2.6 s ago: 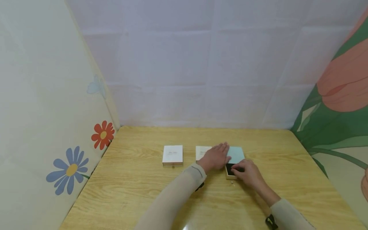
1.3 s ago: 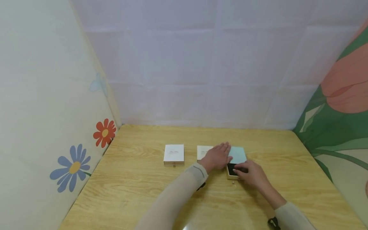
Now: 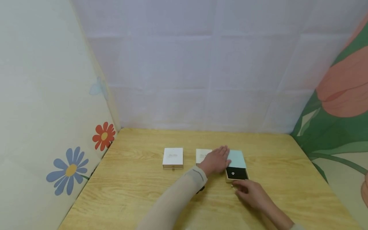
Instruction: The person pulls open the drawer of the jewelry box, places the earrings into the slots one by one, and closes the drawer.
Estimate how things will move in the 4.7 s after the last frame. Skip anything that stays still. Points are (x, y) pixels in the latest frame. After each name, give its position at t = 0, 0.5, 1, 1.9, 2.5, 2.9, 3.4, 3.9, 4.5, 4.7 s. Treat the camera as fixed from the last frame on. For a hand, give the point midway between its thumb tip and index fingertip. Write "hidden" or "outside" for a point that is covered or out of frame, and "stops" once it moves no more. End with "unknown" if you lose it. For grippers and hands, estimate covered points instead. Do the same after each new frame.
small silver stud earring: (233, 186) (232, 186) (234, 188) (235, 182) (236, 180) (237, 178) (240, 176) (243, 173) stops
right hand: (237, 191) (236, 192) (237, 195) (239, 187) (240, 184) (241, 183) (244, 179) (247, 176) stops

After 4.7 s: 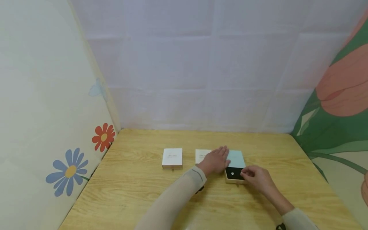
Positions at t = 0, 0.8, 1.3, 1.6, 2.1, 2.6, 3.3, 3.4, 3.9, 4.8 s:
right hand: (245, 176) (245, 176) (244, 176) (244, 176) (244, 176) (244, 175) (253, 176) (253, 178) (248, 185) (239, 187)

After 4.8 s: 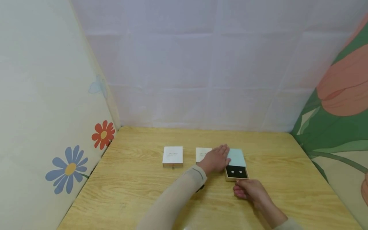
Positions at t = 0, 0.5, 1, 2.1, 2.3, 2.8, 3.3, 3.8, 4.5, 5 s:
right hand: (240, 186) (239, 185) (240, 183) (238, 180) (238, 180) (239, 177) (238, 175) stops

